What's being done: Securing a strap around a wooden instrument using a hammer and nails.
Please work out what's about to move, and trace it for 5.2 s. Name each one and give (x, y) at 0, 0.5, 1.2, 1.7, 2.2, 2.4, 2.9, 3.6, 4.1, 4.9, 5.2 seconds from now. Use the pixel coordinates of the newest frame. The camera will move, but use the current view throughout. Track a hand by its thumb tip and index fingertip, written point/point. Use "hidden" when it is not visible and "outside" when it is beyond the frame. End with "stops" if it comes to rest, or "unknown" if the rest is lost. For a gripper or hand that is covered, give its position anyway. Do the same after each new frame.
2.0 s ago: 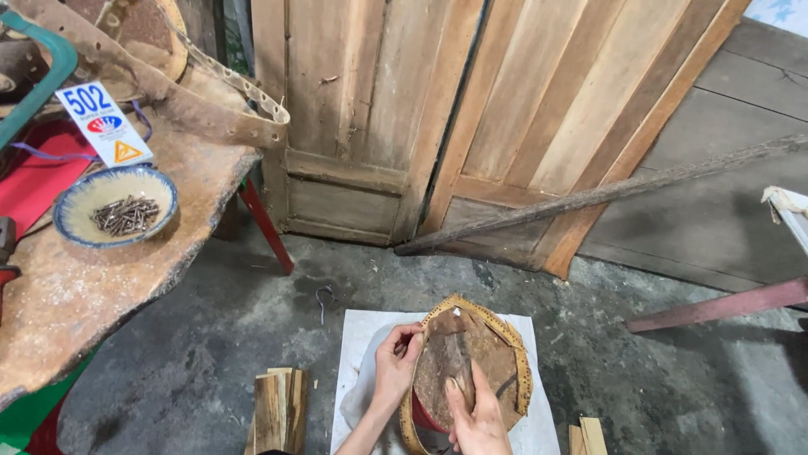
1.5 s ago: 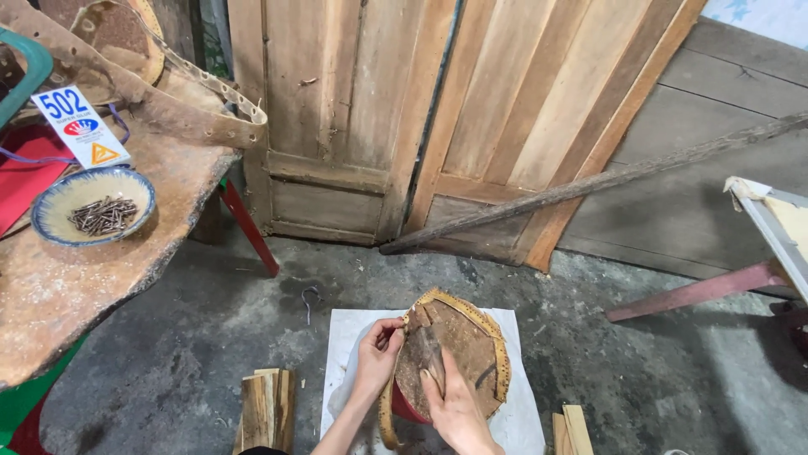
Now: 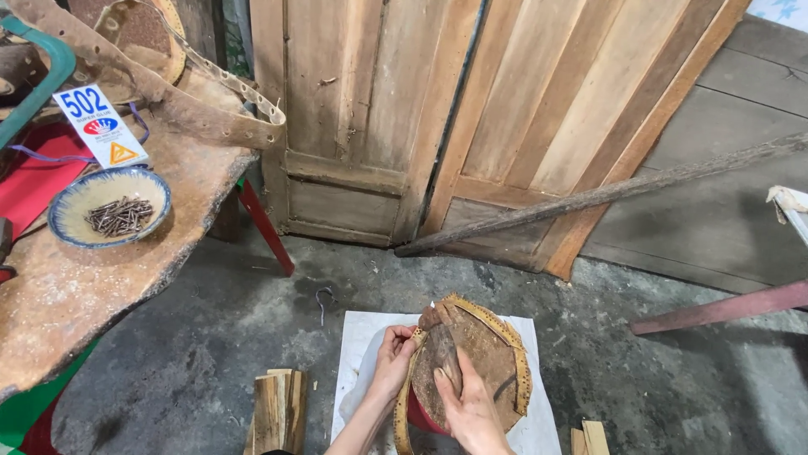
wooden-handled hammer: (442, 346) (446, 347) (468, 348) (464, 351) (457, 349) (445, 350) (463, 331) (450, 354) (449, 354) (449, 353) (442, 350)
tan perforated strap: (420, 332) (422, 332) (432, 313) (432, 309) (429, 313) (418, 340) (429, 318) (435, 307) (440, 304) stops
left hand: (413, 344)/(413, 337) (416, 343)/(413, 338) (413, 342)/(416, 332) (412, 341)/(415, 333) (413, 342)/(416, 333) (414, 342)/(415, 333) (414, 341)/(415, 331) (417, 343)/(421, 322) (421, 341)/(424, 329) stops
right hand: (440, 378)/(454, 352) (443, 376)/(459, 351) (464, 368)/(465, 348) (466, 370)/(464, 354) (455, 378)/(465, 349) (445, 381)/(460, 354) (457, 366)/(477, 326) (451, 386)/(457, 357) (450, 386)/(462, 362) (450, 386)/(462, 357) (445, 386)/(455, 352)

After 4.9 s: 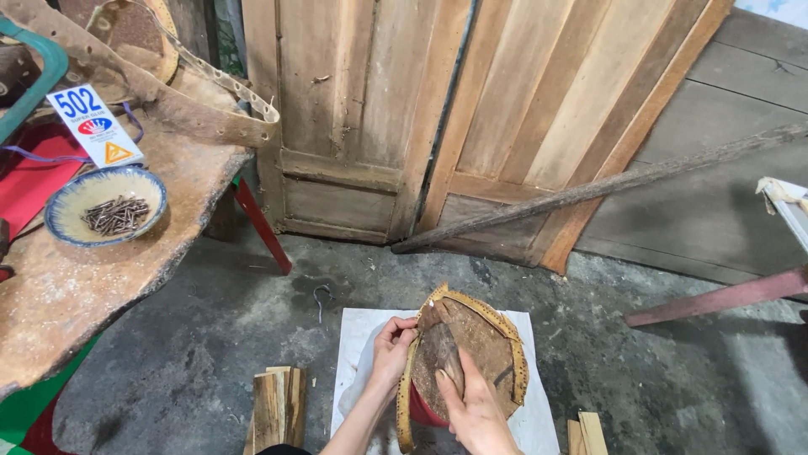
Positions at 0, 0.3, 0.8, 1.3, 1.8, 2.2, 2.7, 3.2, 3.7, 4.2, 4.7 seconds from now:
tan perforated strap: (431, 300) (433, 295) (434, 296) (439, 293) (434, 295) (433, 299) (432, 301) (432, 303) (430, 300) (433, 293) (415, 326)

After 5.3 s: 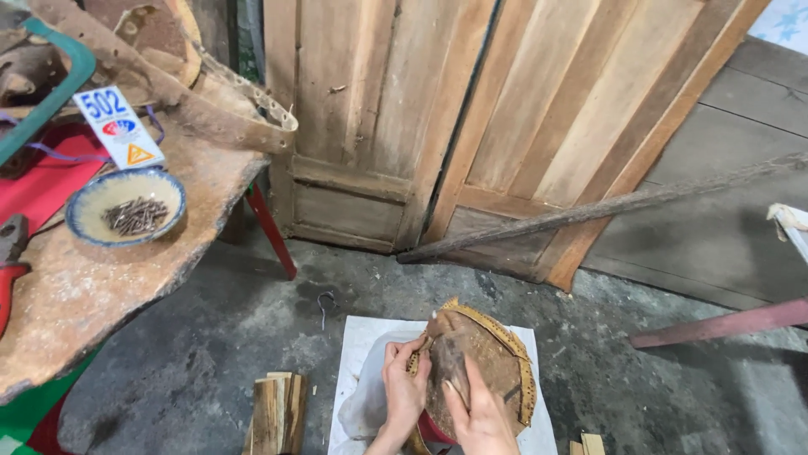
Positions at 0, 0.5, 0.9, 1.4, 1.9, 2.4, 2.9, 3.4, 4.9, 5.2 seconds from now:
tan perforated strap: (446, 306) (447, 303) (447, 307) (445, 305) (428, 335) (445, 305) (445, 307) (446, 306) (450, 308) (454, 305)
right hand: (449, 393)/(458, 356) (447, 392)/(456, 360) (446, 391)/(456, 356) (446, 393)/(456, 361) (448, 389)/(463, 352) (448, 394)/(457, 356) (448, 404)/(461, 364) (447, 396)/(456, 355) (466, 397)/(471, 360) (458, 396)/(466, 360)

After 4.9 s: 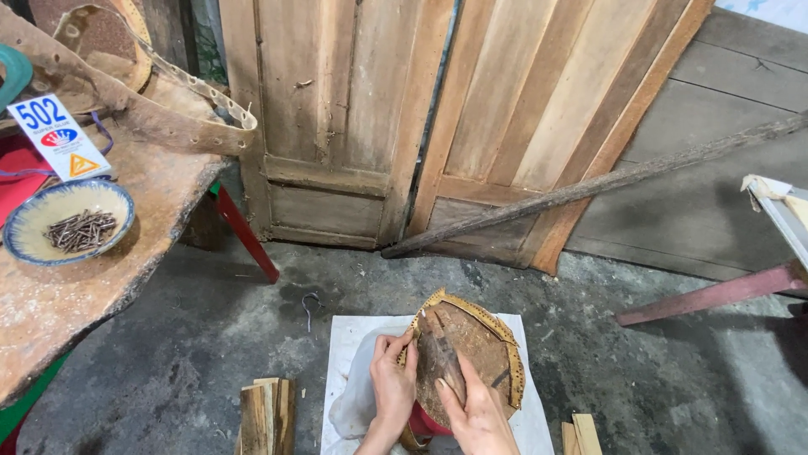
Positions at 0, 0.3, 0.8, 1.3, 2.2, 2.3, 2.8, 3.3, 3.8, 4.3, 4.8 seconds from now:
wooden-handled hammer: (439, 354) (434, 350) (442, 344) (442, 343) (440, 347) (443, 348) (436, 347) (432, 347) (452, 342) (445, 341) (452, 345)
tan perforated strap: (428, 302) (432, 299) (418, 326) (412, 326) (417, 310) (417, 310) (407, 335) (404, 336) (416, 315) (413, 323) (416, 315)
right hand: (445, 391)/(450, 353) (438, 390)/(445, 353) (438, 381)/(444, 344) (439, 383)/(448, 345) (439, 382)/(449, 350) (442, 384)/(453, 350) (436, 377)/(448, 348) (432, 378)/(448, 352) (446, 379)/(458, 346) (442, 387)/(452, 345) (446, 388)/(457, 343)

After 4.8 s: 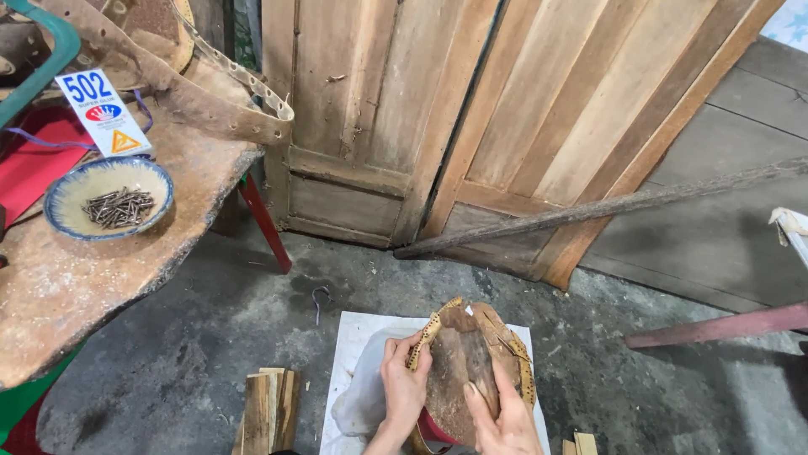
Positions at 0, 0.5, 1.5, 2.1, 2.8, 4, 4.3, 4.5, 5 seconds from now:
wooden-handled hammer: (473, 353) (463, 350) (445, 357) (451, 359) (459, 351) (452, 361) (451, 359) (452, 360) (440, 364)
right hand: (465, 396)/(478, 351) (461, 389)/(469, 356) (450, 397)/(460, 358) (454, 397)/(461, 364) (457, 391)/(468, 349) (458, 398)/(464, 362) (455, 395)/(466, 364) (455, 394)/(467, 364) (451, 407)/(458, 366)

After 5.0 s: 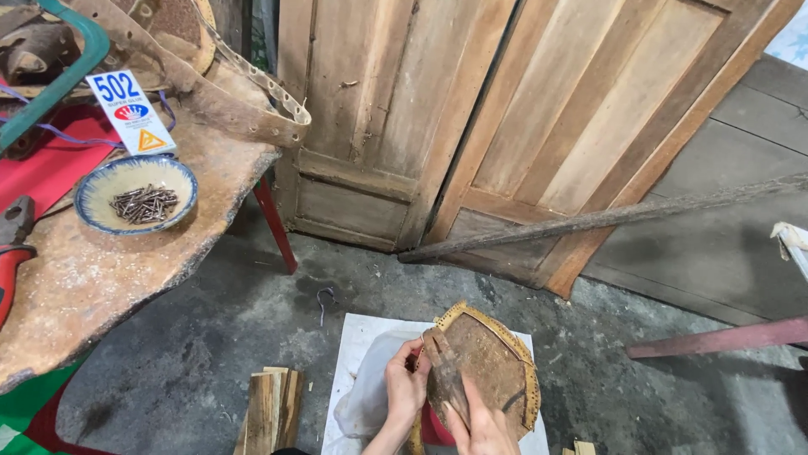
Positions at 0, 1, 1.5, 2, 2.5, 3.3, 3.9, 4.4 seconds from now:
wooden-handled hammer: (444, 369) (461, 361) (447, 362) (455, 360) (474, 357) (457, 366) stops
tan perforated strap: (444, 320) (434, 339) (449, 316) (453, 312) (445, 319) (447, 317) (451, 314) (453, 315)
right hand: (454, 412)/(462, 372) (464, 401)/(472, 363) (456, 403)/(466, 359) (459, 394)/(465, 361) (472, 388)/(478, 366) (461, 401)/(470, 374) stops

